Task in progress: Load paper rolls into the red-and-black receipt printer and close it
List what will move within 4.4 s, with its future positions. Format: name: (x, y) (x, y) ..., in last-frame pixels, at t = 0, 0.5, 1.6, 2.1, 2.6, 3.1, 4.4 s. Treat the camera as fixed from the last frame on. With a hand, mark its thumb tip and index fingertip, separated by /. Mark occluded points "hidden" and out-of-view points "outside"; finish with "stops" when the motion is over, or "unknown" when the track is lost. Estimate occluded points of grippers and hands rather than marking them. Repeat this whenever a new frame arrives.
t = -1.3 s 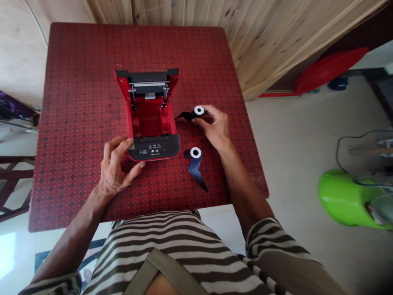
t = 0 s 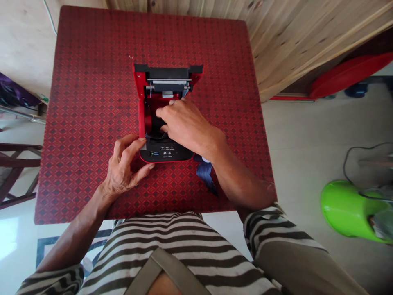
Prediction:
red-and-black receipt printer: (166, 116) (166, 116) (165, 126) (166, 127) (166, 126) (166, 128) (166, 118)
left hand: (153, 164)/(144, 138) (133, 133)/(115, 80) (159, 168)/(162, 134) (156, 172)/(144, 132) (149, 163)/(143, 144) (153, 164)/(144, 142) (152, 166)/(143, 142)
right hand: (159, 120)/(157, 123) (162, 141)/(157, 144) (171, 153)/(158, 152) (183, 157)/(185, 146) (171, 162)/(195, 136) (171, 160)/(193, 135) (159, 118)/(153, 125)

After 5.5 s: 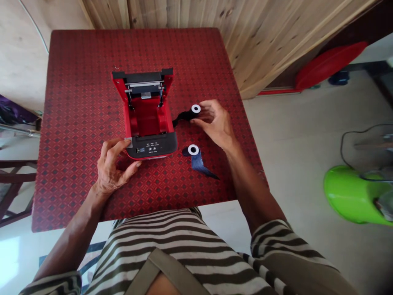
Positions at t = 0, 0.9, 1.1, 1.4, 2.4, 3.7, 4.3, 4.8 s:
red-and-black receipt printer: (147, 120) (147, 120) (147, 120) (147, 120) (147, 120) (150, 125) stops
dark paper roll with white end: (193, 152) (165, 130) (146, 122) (146, 123) (149, 129) stops
left hand: (140, 162)/(129, 141) (141, 162)/(130, 140) (141, 163)/(130, 140) (141, 164)/(130, 140) (121, 144)/(110, 113) (153, 168)/(148, 130) (144, 160)/(133, 143) (144, 161)/(131, 142)
right hand: (190, 121)/(198, 108) (165, 138)/(151, 118) (144, 126)/(138, 117) (143, 124)/(139, 118) (147, 142)/(144, 143) (159, 148)/(148, 143) (176, 142)/(168, 138) (176, 141)/(167, 138)

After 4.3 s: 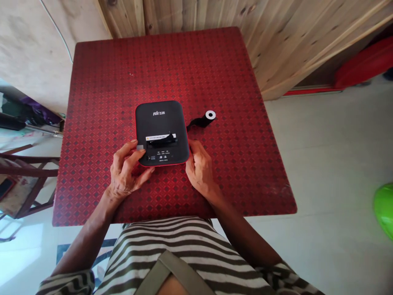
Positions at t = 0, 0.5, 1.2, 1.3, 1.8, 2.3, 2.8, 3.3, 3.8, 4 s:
red-and-black receipt printer: (161, 134) (161, 133) (160, 126) (160, 131) (159, 125) stops
dark paper roll with white end: (160, 135) (160, 135) (160, 135) (160, 135) (155, 131) (160, 128) (202, 160) stops
dark paper roll with white end: (208, 118) (208, 118) (208, 118) (208, 118) (208, 118) (208, 118) (208, 118) (208, 118) (174, 128) (157, 133)
right hand: (188, 149)/(179, 144) (187, 149)/(178, 145) (187, 148)/(177, 144) (187, 147)/(180, 143) (156, 122)/(153, 127) (160, 130)/(154, 127) (195, 166)/(202, 157) (206, 126)/(213, 111) unknown

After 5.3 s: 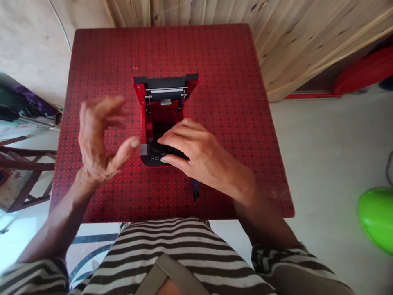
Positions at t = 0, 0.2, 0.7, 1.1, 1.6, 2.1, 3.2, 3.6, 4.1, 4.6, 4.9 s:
red-and-black receipt printer: (165, 123) (165, 123) (165, 130) (165, 131) (165, 132) (165, 132) (164, 129) (165, 125) stops
dark paper roll with white end: (162, 132) (162, 132) (162, 132) (162, 132) (162, 132) (162, 132) (162, 132) (162, 132) (159, 128) (216, 112) (213, 114)
left hand: (140, 133)/(121, 84) (159, 102)/(146, 48) (159, 167)/(164, 137) (163, 181)/(165, 139) (155, 169)/(145, 147) (154, 167)/(144, 149) stops
right hand: (163, 156)/(156, 148) (168, 148)/(163, 151) (173, 154)/(163, 153) (172, 154)/(163, 153) (190, 129)/(185, 128) (184, 135)/(179, 133) (184, 134)/(180, 132) (169, 129)/(163, 131) (163, 130)/(156, 127) (209, 116)/(216, 110) (211, 124)/(217, 109)

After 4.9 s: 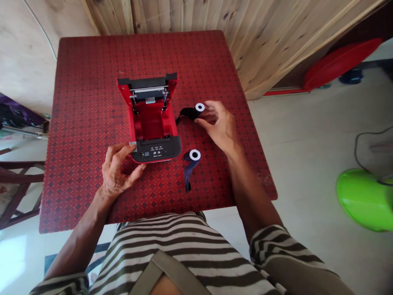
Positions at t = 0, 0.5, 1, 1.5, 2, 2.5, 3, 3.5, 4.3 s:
red-and-black receipt printer: (152, 122) (152, 122) (152, 122) (152, 122) (152, 122) (154, 128) (154, 129) (154, 129) (156, 132)
dark paper roll with white end: (193, 157) (192, 157) (151, 125) (151, 130) (148, 127) stops
left hand: (145, 163)/(135, 146) (145, 164)/(134, 145) (145, 165)/(135, 146) (146, 164)/(137, 146) (131, 146)/(114, 114) (145, 132)/(147, 103) (153, 173)/(154, 132) (153, 171)/(150, 133) (145, 165)/(135, 149)
right hand: (197, 121)/(202, 107) (191, 163)/(188, 153) (159, 124)/(147, 126) (155, 123)/(149, 127) (158, 146)/(141, 139) (162, 149)/(152, 150) (164, 150)/(154, 150) (178, 148)/(177, 136) (179, 156)/(172, 140)

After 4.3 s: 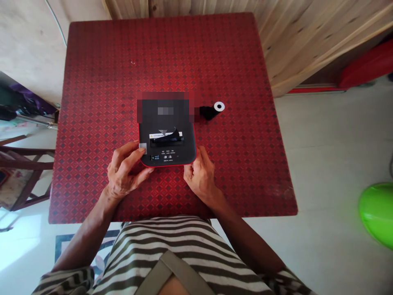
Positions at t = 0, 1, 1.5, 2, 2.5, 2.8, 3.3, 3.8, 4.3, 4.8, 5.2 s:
red-and-black receipt printer: (166, 132) (165, 131) (164, 123) stops
dark paper roll with white end: (160, 128) (160, 128) (160, 128) (159, 129) (232, 148) (202, 166) stops
dark paper roll with white end: (217, 109) (217, 109) (217, 109) (217, 109) (217, 109) (217, 109) (217, 109) (278, 156) (160, 127) (159, 127) (161, 130)
right hand: (189, 158)/(184, 142) (190, 159)/(183, 142) (197, 139)/(186, 130) (163, 122)/(157, 124) (218, 157)/(226, 144) (197, 172)/(198, 161) (211, 116)/(218, 101) (248, 168)/(208, 131) (167, 126)/(159, 126) (162, 126)/(157, 131) (165, 124)/(162, 129)

